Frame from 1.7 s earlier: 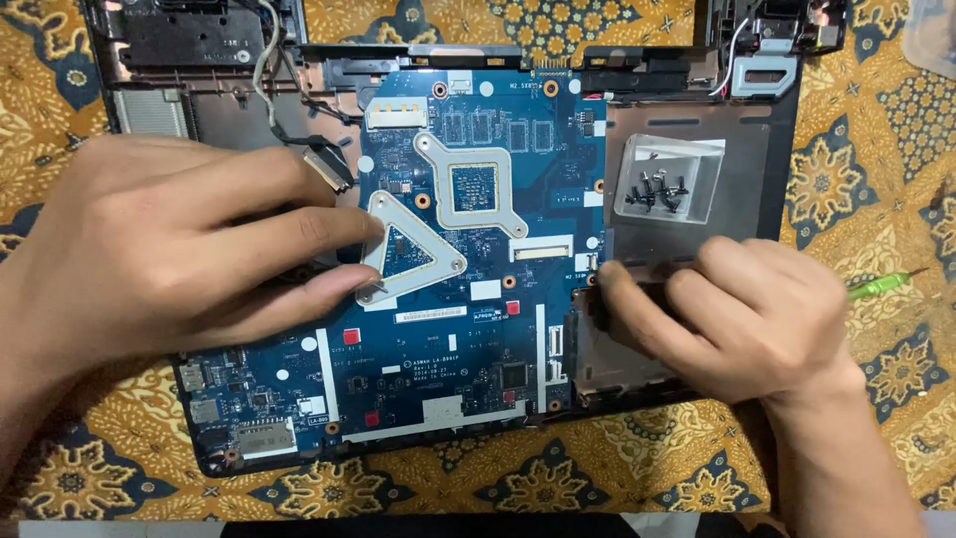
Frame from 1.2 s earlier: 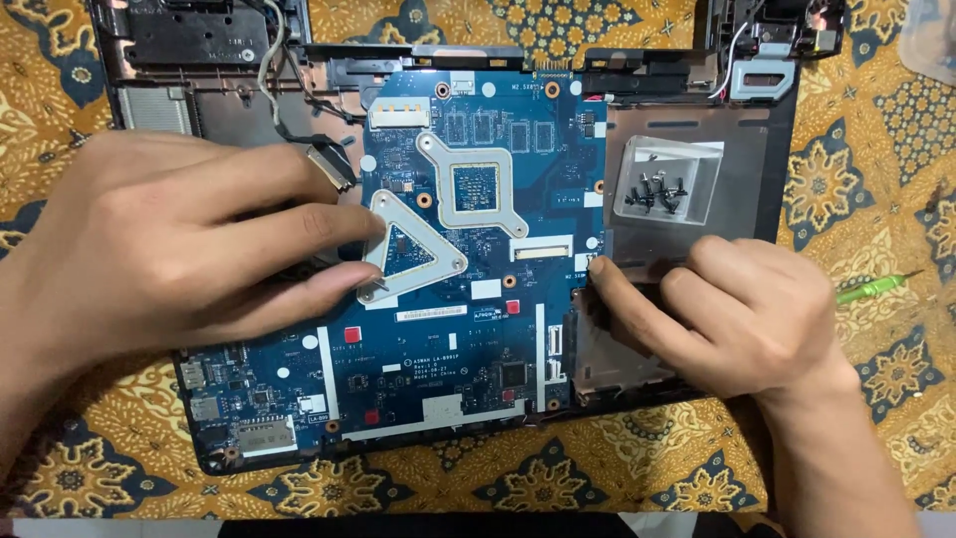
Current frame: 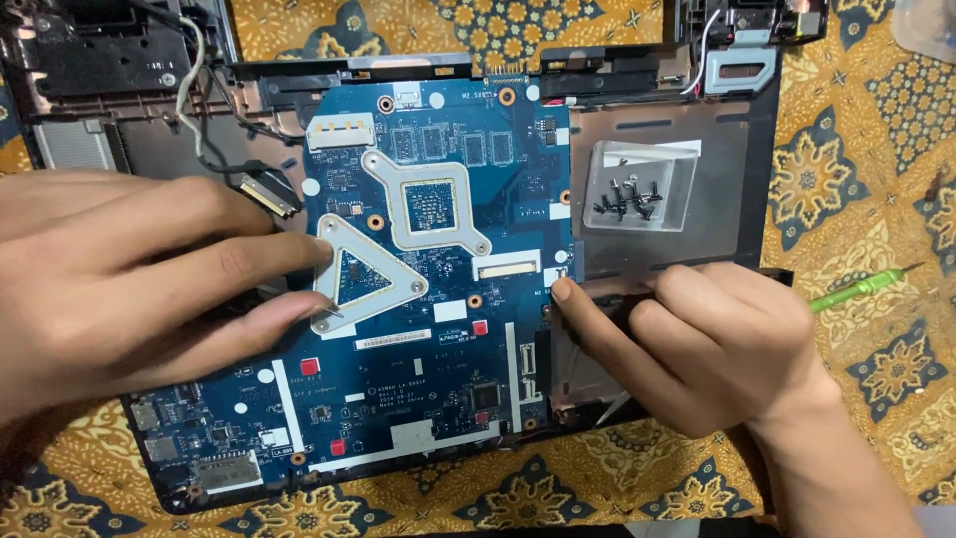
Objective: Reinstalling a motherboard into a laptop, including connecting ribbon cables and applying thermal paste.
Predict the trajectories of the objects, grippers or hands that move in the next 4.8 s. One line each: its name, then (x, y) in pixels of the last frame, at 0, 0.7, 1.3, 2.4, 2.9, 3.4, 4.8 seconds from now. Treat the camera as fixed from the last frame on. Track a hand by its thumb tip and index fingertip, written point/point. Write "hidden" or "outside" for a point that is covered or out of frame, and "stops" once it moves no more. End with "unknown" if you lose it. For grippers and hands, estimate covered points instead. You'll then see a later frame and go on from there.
clear plastic screw tray: (641, 187) (641, 187) (641, 187) (640, 172) (702, 165) (685, 154) (685, 154)
green screwdriver: (859, 288) (859, 288) (859, 288) (859, 288) (859, 288) (859, 288) (818, 277)
black tweezers: (777, 276) (754, 277) hidden (724, 272) (825, 250) (867, 192) (879, 198)
thin metal spudger: (614, 407) (635, 409) (631, 403) (690, 270) (790, 244) (826, 181) (666, 202)
left hand: (316, 324)/(320, 245) (318, 312)/(318, 253) (319, 307)/(319, 247) (310, 283)/(299, 246) (296, 273)/(288, 236) (299, 280)/(314, 233) (335, 196)/(319, 164)
right hand: (592, 321)/(554, 285) (578, 307)/(574, 284) (585, 298)/(580, 292) (666, 233)/(719, 130) (718, 228)/(766, 130) (804, 216)/(855, 133) (845, 291)/(830, 261)

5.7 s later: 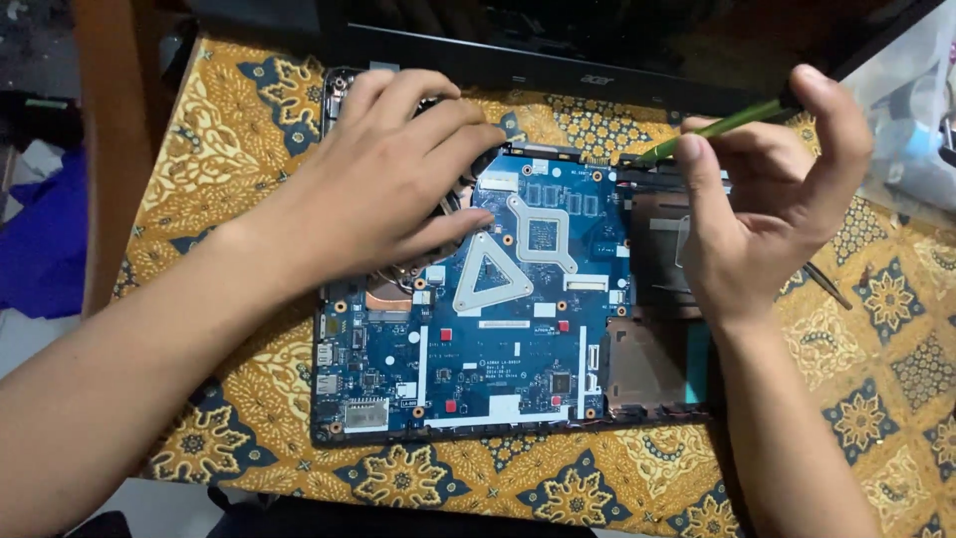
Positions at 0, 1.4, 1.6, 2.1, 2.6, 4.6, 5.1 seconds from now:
green screwdriver: (714, 130) (680, 103) (668, 113) (677, 100) (680, 98) (609, 159) (632, 149)
left hand: (490, 224)/(494, 133) (486, 198)/(495, 129) (484, 199)/(496, 131) (481, 190)/(471, 144) (483, 189)/(489, 144) unknown
right hand: (689, 129)/(800, 82) (632, 153)/(730, 111) (631, 177)/(710, 126) (628, 171)/(723, 98) (647, 161)/(726, 82) (645, 172)/(644, 158) (641, 158)/(726, 95)

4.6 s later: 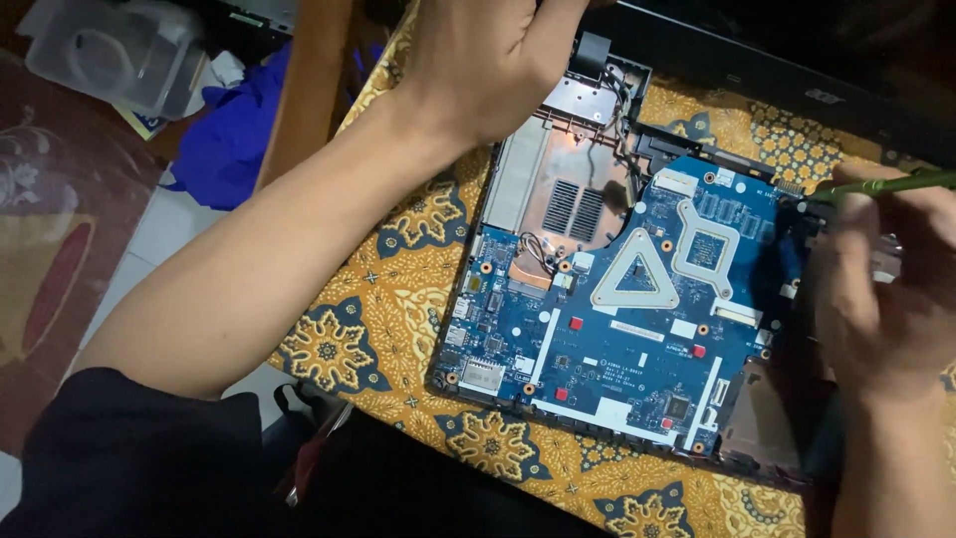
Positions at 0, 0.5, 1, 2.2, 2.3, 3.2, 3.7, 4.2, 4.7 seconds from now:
green screwdriver: (889, 185) (937, 177) (948, 176) (887, 146) (859, 152) outside outside outside (828, 289)
right hand: (855, 208)/(860, 192) (871, 192)/outside (860, 171)/outside (818, 196)/(840, 178) (802, 199)/(818, 188) outside outside outside (808, 334)/(791, 336)

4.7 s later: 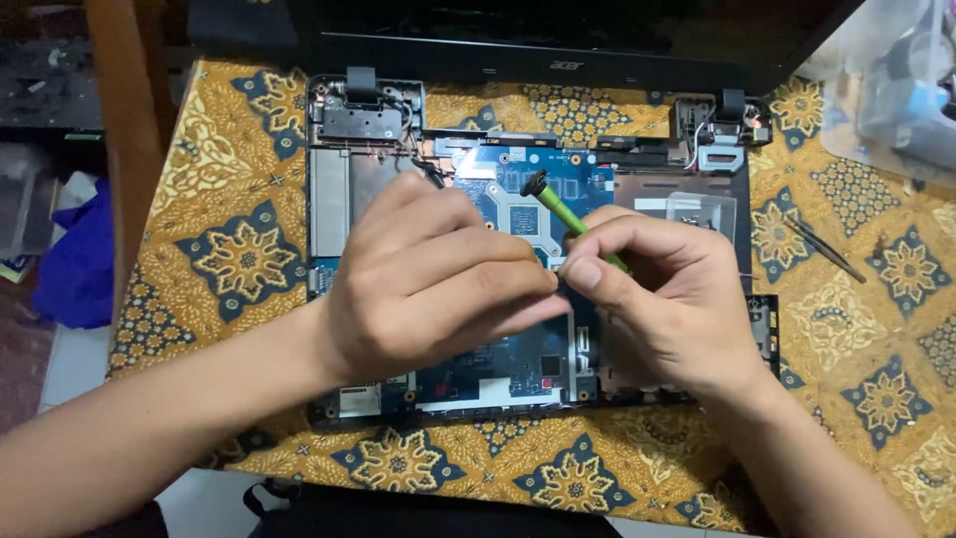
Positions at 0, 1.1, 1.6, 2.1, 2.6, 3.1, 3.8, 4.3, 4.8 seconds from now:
green screwdriver: (575, 224) (581, 225) (670, 117) (868, 114) (712, 190) (573, 258) (507, 184) (504, 192) (500, 197)
left hand: (571, 296)/(542, 276) (542, 290)/(529, 273) (548, 278)/(504, 261) (538, 254)/(498, 236) (542, 280)/(537, 244) (544, 277)/(552, 250) (455, 210)/(464, 171) (456, 218)/(466, 179) (454, 221)/(459, 187)
right hand: (572, 267)/(568, 272) (556, 298)/(558, 280) (647, 164)/(652, 152) (814, 162)/(818, 152) (733, 265)/(722, 265) (599, 316)/(586, 314) outside outside outside

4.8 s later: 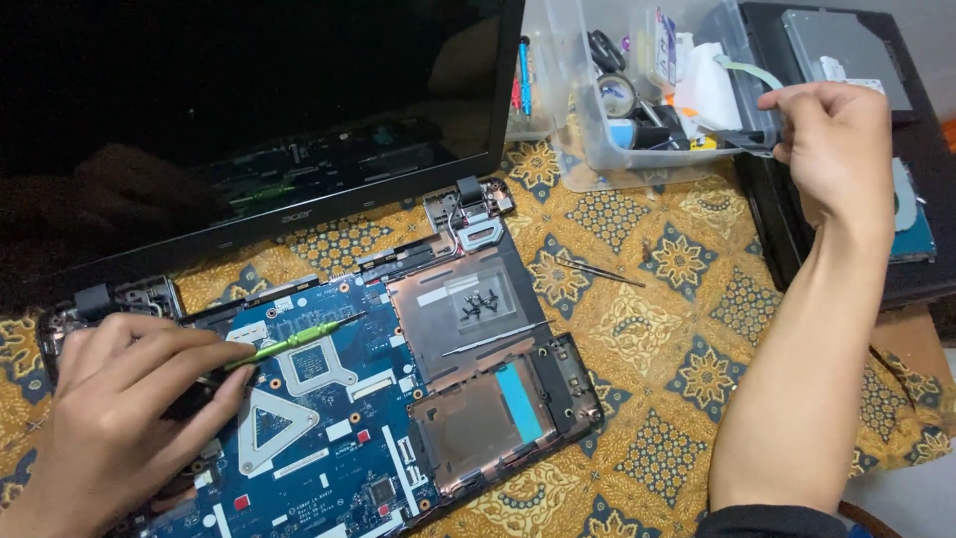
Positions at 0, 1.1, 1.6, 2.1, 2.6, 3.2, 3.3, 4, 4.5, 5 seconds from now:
black tape roll: (614, 96) (614, 91) (690, 70) (742, 69) (732, 71) (704, 84) stops
small black and blue block: (636, 134) (636, 134) (636, 134) (636, 134) (636, 134) (638, 133) (647, 131) (662, 128) stops
left hand: (246, 386)/(241, 353) (257, 378)/(240, 354) (259, 378)/(241, 354) (259, 372)/(247, 355) (257, 372)/(245, 350) (259, 375)/(246, 354) (256, 371)/(245, 354) (257, 362)/(246, 350) (262, 370)/(245, 350) (251, 382)/(238, 353)
right hand: (793, 100)/(755, 109) (605, 100)/(628, 82) (682, 72)/(703, 61) (740, 74)/(762, 56) (719, 76)/(749, 43) (641, 144)/(649, 125) (658, 141)/(662, 118) (705, 119)/(674, 106) (639, 33)/(633, 27) (640, 59)/(675, 22)

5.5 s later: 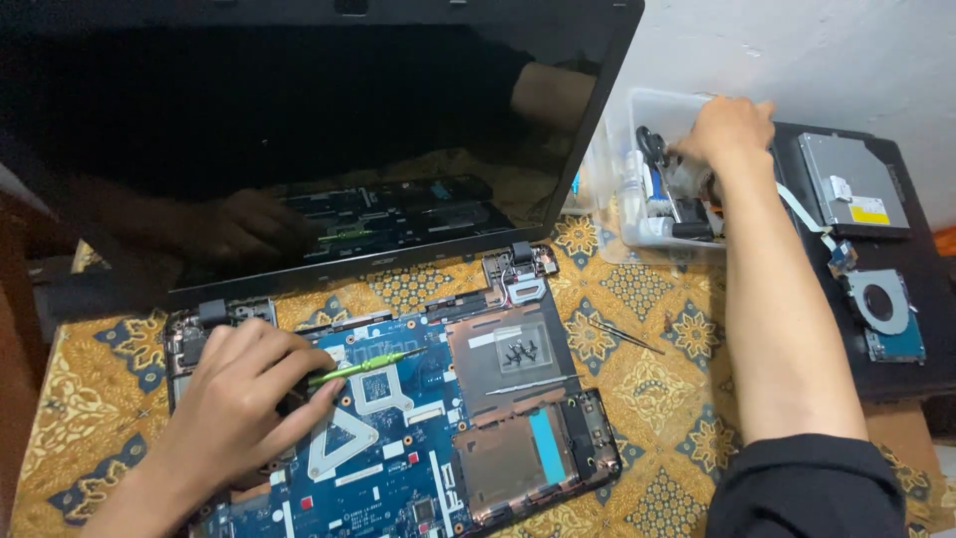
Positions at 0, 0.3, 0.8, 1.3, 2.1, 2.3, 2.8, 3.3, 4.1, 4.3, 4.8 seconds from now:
small translucent thermal paste jar: hidden hidden (663, 154) (413, 431) (397, 423) (392, 404) (386, 411) (366, 378) (319, 388) (330, 397) (338, 422)
small round jar lid: hidden hidden (660, 151) (414, 439) (392, 430) (387, 408) (388, 414) (365, 385) (415, 385) (384, 399) hidden
left hand: (339, 394)/(327, 366) (340, 395)/(327, 368) (340, 393)/(320, 374) (411, 447)/(424, 411) (380, 436)/(406, 404) (377, 429)/(395, 392) (370, 417)/(406, 404) (348, 390)/(377, 366) (328, 428)/(350, 370) (339, 430)/(355, 377) (346, 452)/(356, 400)
right hand: (662, 145)/(714, 130) (673, 170)/(711, 168) (643, 162)/(669, 129) (415, 450)/(414, 399) (406, 447)/(410, 387) (401, 429)/(409, 370) (398, 433)/(397, 382) (373, 414)/(377, 345) (438, 386)/(434, 359) (422, 359)/(396, 328) (353, 410)/(323, 384)

